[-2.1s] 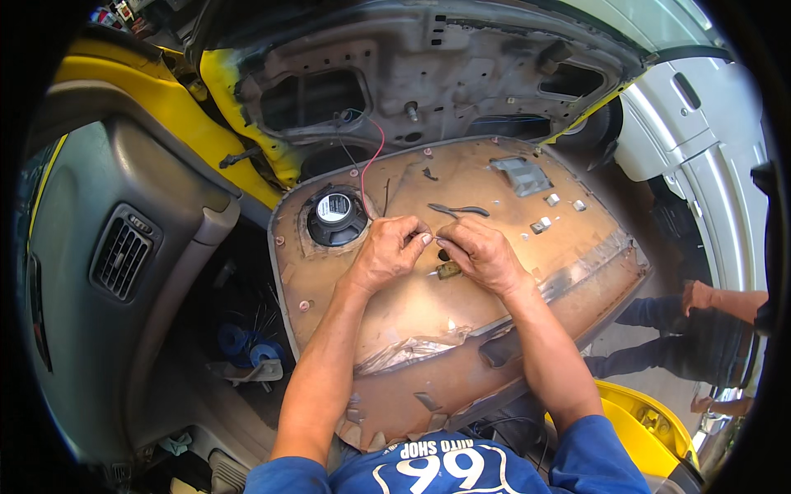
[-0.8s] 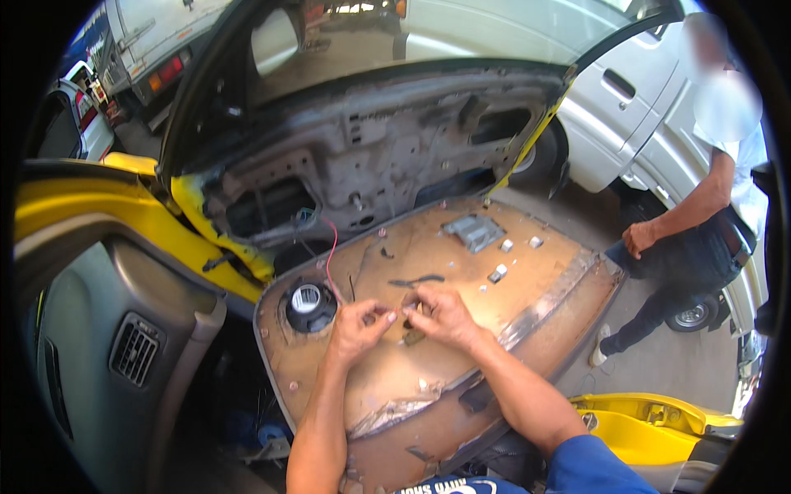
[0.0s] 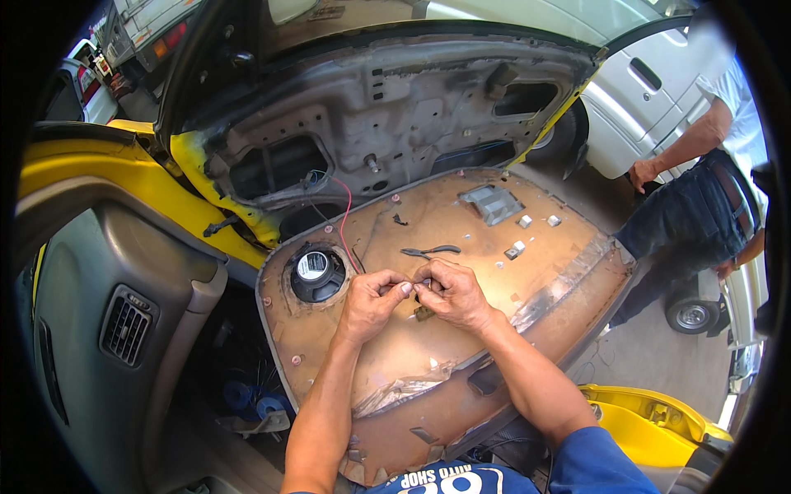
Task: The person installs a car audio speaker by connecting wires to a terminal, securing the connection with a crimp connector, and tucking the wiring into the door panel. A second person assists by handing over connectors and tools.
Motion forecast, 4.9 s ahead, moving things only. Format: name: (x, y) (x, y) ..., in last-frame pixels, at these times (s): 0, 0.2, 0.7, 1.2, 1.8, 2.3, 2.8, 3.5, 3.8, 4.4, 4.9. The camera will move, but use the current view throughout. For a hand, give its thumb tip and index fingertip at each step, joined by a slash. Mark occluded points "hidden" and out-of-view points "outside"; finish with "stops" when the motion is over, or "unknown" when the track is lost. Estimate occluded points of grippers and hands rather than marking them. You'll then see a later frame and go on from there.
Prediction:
left hand: (409, 287)/(409, 285) (408, 290)/(406, 289) (398, 285)/(397, 285) (394, 286)/(389, 289) (412, 284)/(408, 273) (408, 276)/(404, 272) (412, 280)/(410, 274) (410, 287)/(407, 285) (407, 285)/(405, 280) stops
right hand: (418, 290)/(419, 280) (419, 294)/(419, 284) (441, 263)/(429, 257) (443, 258)/(444, 257) (419, 276)/(416, 275) (447, 269)/(435, 255) (438, 263)/(433, 262) (427, 286)/(418, 275) (433, 261)/(432, 255) (425, 268)/(422, 260) (421, 270)/(418, 262)

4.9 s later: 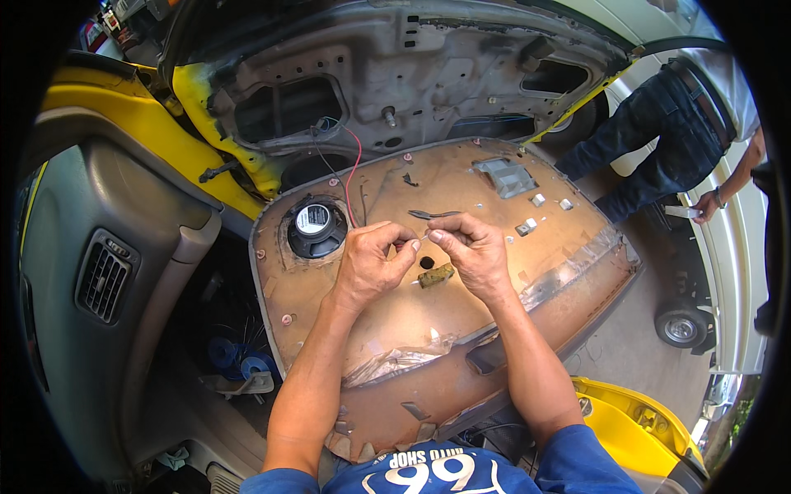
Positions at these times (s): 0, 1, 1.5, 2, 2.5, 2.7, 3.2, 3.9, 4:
left hand: (415, 244)/(412, 239) (413, 244)/(407, 232) (410, 248)/(404, 237) (413, 253)/(411, 240) stops
right hand: (432, 234)/(429, 225) (427, 238)/(427, 229) (428, 248)/(431, 242) (429, 245)/(432, 248) (434, 256)/(434, 241) (433, 258)/(433, 247) (422, 254)/(429, 254) (426, 253)/(433, 251) (423, 259)/(428, 258)

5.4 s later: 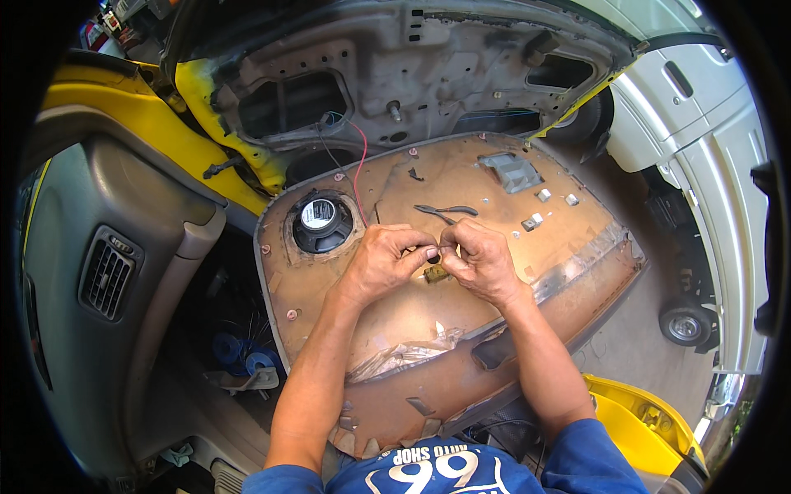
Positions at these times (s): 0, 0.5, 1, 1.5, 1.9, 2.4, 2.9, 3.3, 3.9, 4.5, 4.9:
left hand: (432, 254)/(431, 245) (428, 248)/(426, 243) (430, 257)/(428, 247) (438, 252)/(437, 238) (435, 249)/(434, 241) (442, 245)/(442, 226) (437, 245)/(439, 239) (425, 245)/(429, 235) (431, 248)/(432, 240) (430, 249)/(431, 239) (424, 247)/(425, 239)
right hand: (447, 253)/(450, 245) (450, 250)/(446, 238) (446, 249)/(448, 249) (450, 240)/(450, 241) (449, 240)/(449, 243) (457, 230)/(455, 234) (450, 235)/(448, 241) (451, 239)/(450, 232) (451, 243)/(451, 238) (453, 240)/(454, 235) (447, 243)/(447, 235)

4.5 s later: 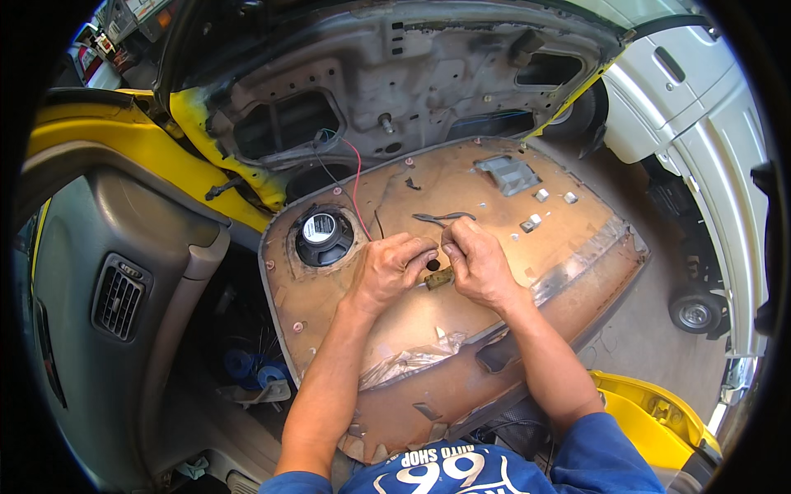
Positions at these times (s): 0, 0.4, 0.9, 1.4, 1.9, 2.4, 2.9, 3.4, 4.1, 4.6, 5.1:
red and black speaker wire: (358, 216) (355, 215) (356, 213) (359, 211) (362, 213) (362, 200) (372, 197) (368, 192) (369, 195) (368, 195) (353, 210)
small metal crimp connector: hidden hidden hidden hidden hidden (403, 235) (379, 251) (385, 252) (389, 256) (391, 252) hidden
left hand: (429, 257)/(429, 247) (423, 256)/(424, 247) (421, 258)/(423, 251) (431, 259)/(428, 251) (429, 259)/(427, 255) (401, 231)/(403, 228) (374, 223)/(385, 220) (385, 225)/(392, 222) (393, 226)/(397, 226) (391, 228)/(399, 225) (409, 236)/(409, 234)
right hand: (451, 247)/(452, 243) (445, 250)/(444, 243) (443, 253)/(445, 250) (450, 255)/(453, 248) (447, 254)/(457, 250) (467, 237)/(445, 220) (470, 251)/(436, 220) (426, 340)/(395, 332) (451, 286)/(438, 274) (402, 260)/(400, 251) (434, 233)/(427, 229)

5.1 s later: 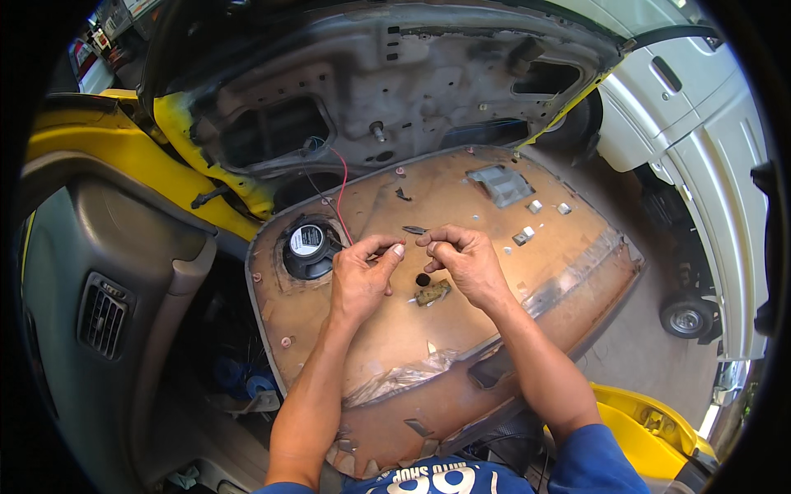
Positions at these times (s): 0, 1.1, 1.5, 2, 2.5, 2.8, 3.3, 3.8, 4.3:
left hand: (400, 250)/(399, 247) (415, 270)/(413, 264) (417, 270)/(415, 265) (419, 270)/(419, 261) (418, 262)/(415, 256) (417, 266)/(414, 261) (416, 267)/(416, 257) (412, 263)/(412, 263) (412, 262)/(412, 261)
right hand: (426, 247)/(418, 243) (425, 272)/(425, 261) (428, 265)/(429, 259) (431, 260)/(433, 254) (426, 256)/(427, 256) (428, 262)/(431, 252) (427, 248)/(425, 255) (436, 249)/(430, 242) (432, 251)/(427, 247)

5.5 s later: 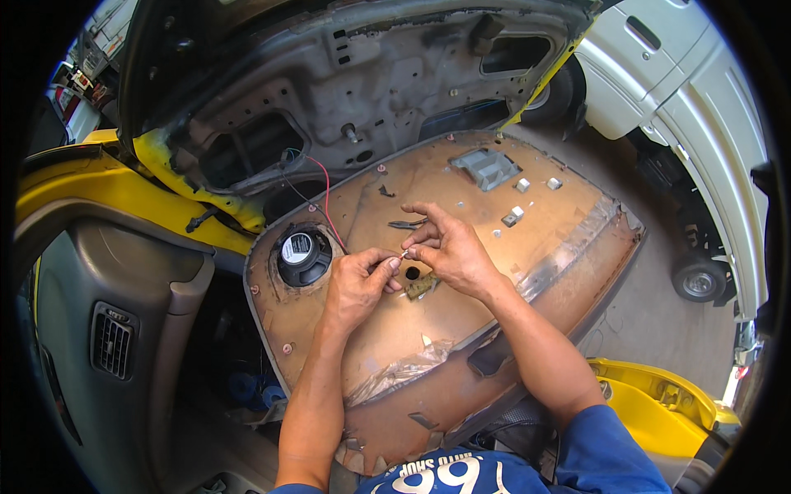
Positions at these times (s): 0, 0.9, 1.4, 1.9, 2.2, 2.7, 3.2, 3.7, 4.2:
right hand: (409, 250)/(405, 211) (414, 252)/(403, 217) (412, 252)/(404, 218) (417, 251)/(406, 220) (415, 251)/(405, 220) (410, 252)/(403, 223) (408, 256)/(398, 233) (411, 259)/(404, 253) (417, 258)/(413, 256)

